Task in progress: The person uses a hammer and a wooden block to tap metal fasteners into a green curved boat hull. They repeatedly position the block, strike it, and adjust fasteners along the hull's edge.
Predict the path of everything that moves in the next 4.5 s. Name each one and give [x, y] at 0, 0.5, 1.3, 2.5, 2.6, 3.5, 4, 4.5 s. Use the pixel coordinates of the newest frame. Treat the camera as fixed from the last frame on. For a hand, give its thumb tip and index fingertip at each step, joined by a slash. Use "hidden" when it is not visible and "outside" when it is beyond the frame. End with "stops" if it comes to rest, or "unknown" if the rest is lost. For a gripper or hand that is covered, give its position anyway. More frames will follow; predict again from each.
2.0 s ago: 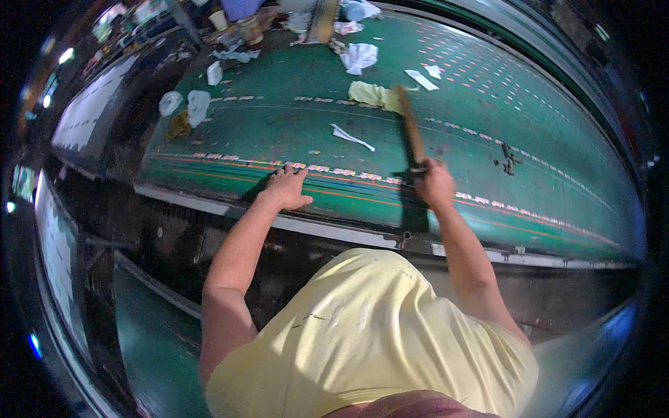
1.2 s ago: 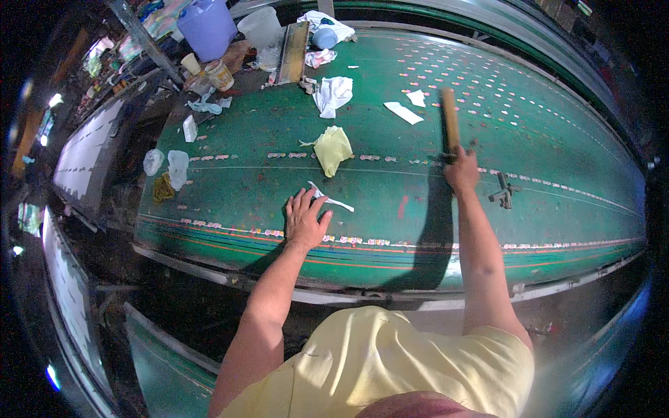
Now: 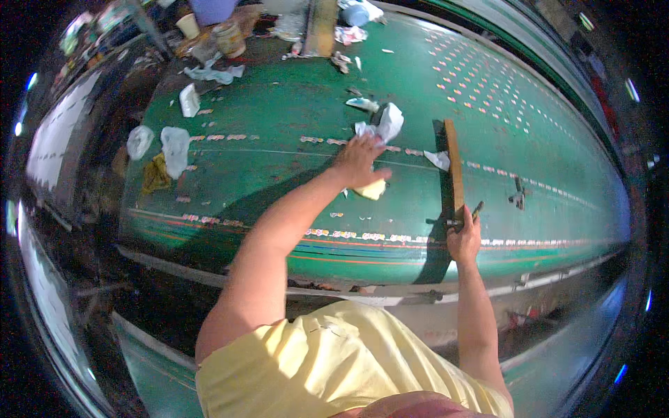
long wooden block: [455, 170] [456, 171] [474, 176] [473, 181] [472, 180] [365, 181] stops
Y-shaped socket wrench: [465, 219] [465, 223] [473, 231] [477, 225] [476, 222] [395, 215] stops
small metal rail clamp: hidden hidden hidden hidden hidden [299, 293] [282, 278] [253, 273]
yellow rag: [370, 186] [359, 110] [348, 102] hidden hidden hidden hidden hidden
crumpled white rag: [385, 123] [383, 112] [363, 99] hidden hidden hidden hidden hidden
left hand: [386, 175]/[383, 145] [368, 115]/[361, 96] [349, 101]/[351, 96] [296, 173]/[287, 145] [259, 166]/[245, 145] [306, 293]/[299, 285] [288, 280]/[281, 271] [259, 277]/[252, 268]
right hand: [455, 231]/[465, 206] [454, 232]/[466, 208] [462, 237]/[478, 215] [460, 233]/[476, 218] [463, 226]/[477, 212] [393, 225]/[396, 198] [391, 221]/[394, 194] [388, 221]/[393, 195]

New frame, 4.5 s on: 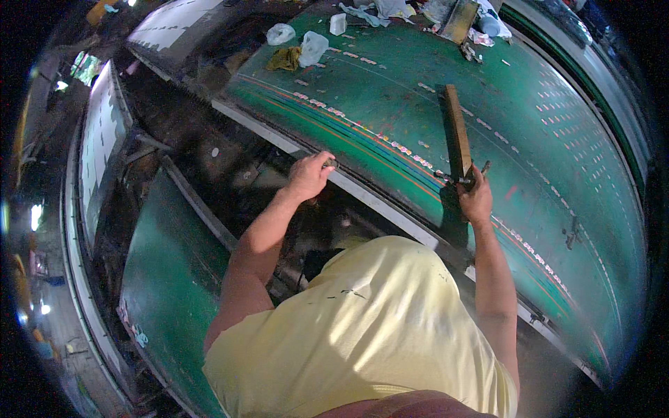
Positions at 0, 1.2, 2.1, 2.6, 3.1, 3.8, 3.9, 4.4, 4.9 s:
long wooden block: [459, 134] [438, 132] stops
Y-shaped socket wrench: [467, 180] [412, 168] [410, 162] [407, 160] [404, 198] [329, 217] [328, 215] [329, 215] [329, 222]
small metal rail clamp: [329, 163] [343, 173] [335, 173] [336, 172] [341, 173] [352, 178] [349, 177] [347, 175] [337, 168]
left hand: [332, 169]/[331, 158] [339, 180]/[341, 170] [338, 180]/[342, 169] [339, 181]/[345, 170] [340, 184]/[348, 174] [347, 186]/[353, 174] [346, 185]/[351, 172] [346, 182]/[350, 171] [339, 175]/[344, 169]
right hand: [460, 185]/[473, 165] [401, 188]/[409, 157] [407, 175]/[407, 160] [405, 176]/[404, 159] [401, 197]/[410, 181] [330, 215]/[340, 208] [327, 213]/[337, 206] [326, 212]/[338, 206] [326, 218]/[338, 212]

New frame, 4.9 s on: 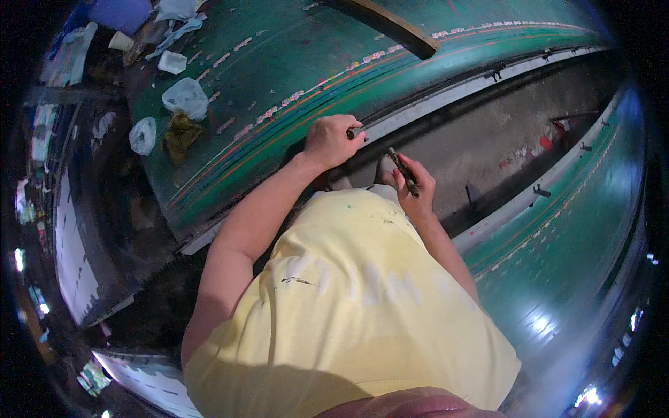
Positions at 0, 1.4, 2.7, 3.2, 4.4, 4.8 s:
Y-shaped socket wrench: [403, 171] [384, 172] [390, 165] [375, 162] [382, 166] [375, 160]
left hand: [365, 134]/[359, 127] [360, 123]/[356, 128] [365, 123]/[354, 138] [362, 119]/[345, 140] [356, 133]/[355, 119] [346, 140]/[359, 113]
right hand: [396, 173]/[399, 157] [385, 176]/[383, 153] [384, 159]/[379, 157] [379, 164]/[377, 149] stops

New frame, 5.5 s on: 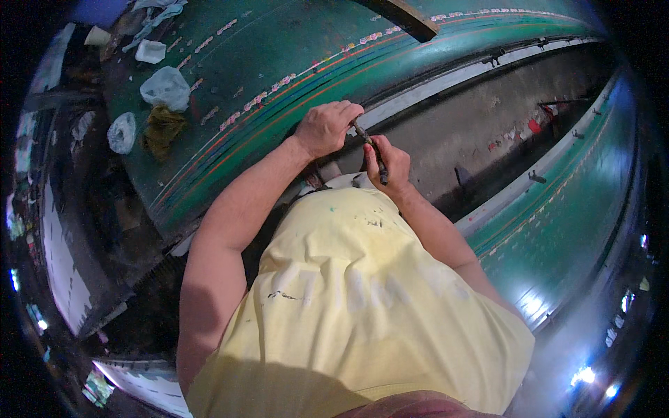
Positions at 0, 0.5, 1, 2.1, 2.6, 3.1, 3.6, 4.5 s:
long wooden block: [397, 13] [397, 13] [397, 13] [403, 2] [456, 65] [446, 71] [448, 71] [438, 70]
Y-shaped socket wrench: [374, 150] [371, 150] [454, 136] [483, 7] stops
small metal rail clamp: [352, 120] [353, 122] [357, 109] hidden [366, 115] stops
left hand: [348, 124]/[359, 112] [345, 123]/[356, 111] [345, 123]/[354, 101] [387, 19]/[366, 8] [449, 81]/[430, 61] [436, 86]/[420, 64] [436, 86]/[420, 64] [469, 64]/[472, 52]
right hand: [366, 146]/[369, 142] [371, 138]/[359, 146] [441, 132]/[447, 120] [489, 69]/[489, 56] [490, 55]/[494, 48] [487, 59]/[487, 47] [480, 58]/[481, 47] [484, 72]/[486, 48]

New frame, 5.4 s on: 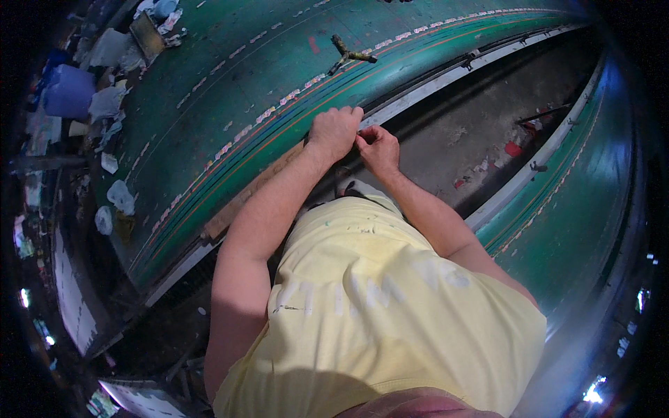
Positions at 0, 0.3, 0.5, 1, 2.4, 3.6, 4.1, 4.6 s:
Y-shaped socket wrench: [347, 55] [347, 55] [347, 55] [361, 64] [379, 158] [377, 162] [367, 153] [372, 154]
left hand: [348, 130]/[351, 118] [350, 132]/[353, 121] [350, 131]/[351, 123] [350, 130]/[349, 123] [344, 127]/[347, 118] [345, 130]/[350, 120] [346, 127]/[356, 116] [356, 118]/[353, 119]
right hand: [354, 135]/[361, 135] [355, 138]/[361, 139] [371, 97]/[377, 92] [363, 71]/[362, 59] [373, 157]/[375, 151] [368, 162]/[369, 159] [362, 154]/[370, 149] [364, 143]/[361, 159]

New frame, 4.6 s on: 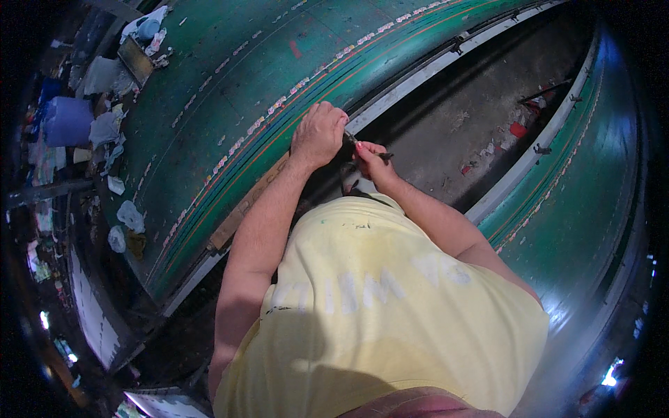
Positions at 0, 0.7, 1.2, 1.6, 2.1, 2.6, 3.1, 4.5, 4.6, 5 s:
long wooden block: [257, 188] hidden hidden hidden hidden [274, 166] [276, 169] [310, 149] [313, 148] [295, 96]
Y-shaped socket wrench: [365, 153] [363, 161] [348, 158] [335, 181] [363, 165] [365, 148] [369, 154] [400, 131] [413, 119] [426, 42]
left hand: [344, 119]/[341, 120] [330, 122]/[343, 117] [325, 121]/[344, 115] [326, 121]/[344, 114] [340, 132]/[350, 113] [339, 125]/[343, 117] [338, 131]/[340, 123] [326, 156]/[309, 135] [325, 159]/[308, 134] [315, 101]/[298, 85]
right hand: [356, 142]/[356, 158] [358, 167]/[352, 160] [346, 164]/[336, 159] [339, 188]/[325, 183] [357, 164]/[358, 149] [365, 150]/[363, 139] [358, 150]/[366, 156] [393, 128]/[396, 114] [402, 116]/[404, 99] [423, 49]/[412, 33]

